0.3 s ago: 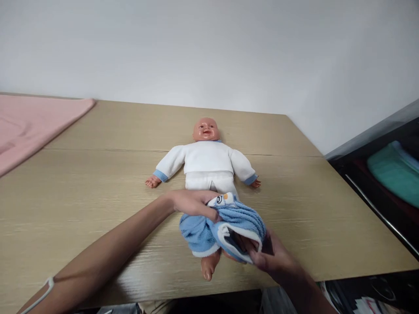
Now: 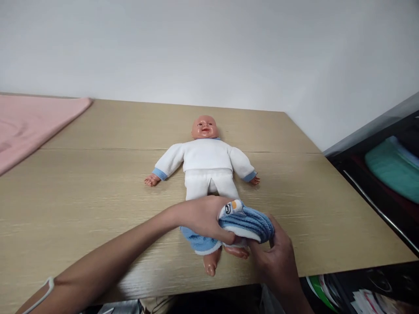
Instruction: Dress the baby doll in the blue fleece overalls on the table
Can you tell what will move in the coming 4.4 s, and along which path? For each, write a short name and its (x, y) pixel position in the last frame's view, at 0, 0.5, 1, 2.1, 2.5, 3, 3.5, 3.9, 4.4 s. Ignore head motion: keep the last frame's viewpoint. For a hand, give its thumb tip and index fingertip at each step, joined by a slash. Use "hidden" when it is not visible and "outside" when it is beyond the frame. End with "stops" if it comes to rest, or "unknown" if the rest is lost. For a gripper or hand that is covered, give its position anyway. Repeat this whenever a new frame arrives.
blue fleece overalls: (232, 227) (229, 243) (229, 241) (222, 224) (220, 222) (214, 219) (212, 215) (209, 199) (207, 188)
left hand: (236, 241)/(237, 225) (218, 235)/(230, 214) (226, 233)/(231, 211) (220, 227)/(227, 212) (218, 230)/(223, 218) (197, 223)/(193, 212) (183, 210)/(183, 213) (180, 179)/(179, 179) (186, 170)/(183, 173)
right hand: (244, 230)/(248, 223) (247, 260)/(249, 248) (242, 253)/(244, 241) (237, 232)/(239, 221) (240, 233)/(240, 216) (241, 194)/(240, 194) (235, 182)/(241, 182) (230, 175)/(227, 175) (225, 167)/(226, 171)

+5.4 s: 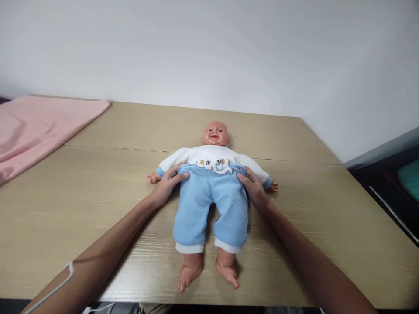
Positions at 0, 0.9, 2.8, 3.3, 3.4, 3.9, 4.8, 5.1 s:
right hand: (236, 173)/(235, 174) (239, 168)/(236, 171) (242, 170)/(237, 176) (243, 167)/(240, 175) (245, 167)/(242, 174) (249, 165)/(238, 168) (243, 169)/(241, 171) (244, 167)/(251, 160)

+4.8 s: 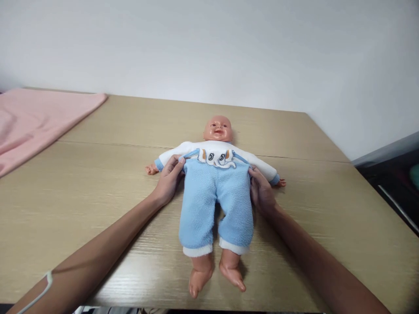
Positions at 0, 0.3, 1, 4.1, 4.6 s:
right hand: (247, 167)/(245, 169) (249, 165)/(256, 158) (176, 154)/(166, 153) (217, 139)/(223, 145) (250, 155)/(246, 150)

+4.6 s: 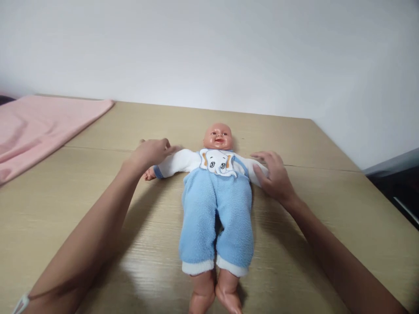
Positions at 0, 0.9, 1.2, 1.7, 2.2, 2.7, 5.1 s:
left hand: (180, 147)/(170, 151) (253, 172)/(250, 169) (254, 177)/(252, 173) (249, 165)/(241, 161) (248, 163)/(241, 162) (247, 163)/(245, 162) (231, 154)/(236, 151)
right hand: (254, 164)/(250, 158) (276, 175)/(285, 163) (246, 173)/(250, 163) (262, 173)/(259, 177) (251, 175)/(257, 172) (249, 178)/(257, 168) (264, 179)/(263, 172)

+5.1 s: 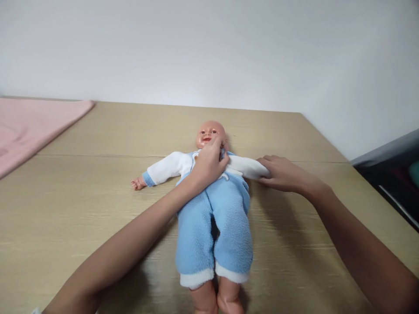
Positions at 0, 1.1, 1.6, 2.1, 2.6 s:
left hand: (223, 153)/(227, 150) (180, 179)/(182, 182) (180, 176)/(185, 170) (242, 180)/(245, 159) (232, 155)/(227, 151)
right hand: (257, 177)/(256, 169) (238, 176)/(240, 177) (260, 183)/(261, 171) (267, 181)/(277, 167) (252, 185)/(254, 172)

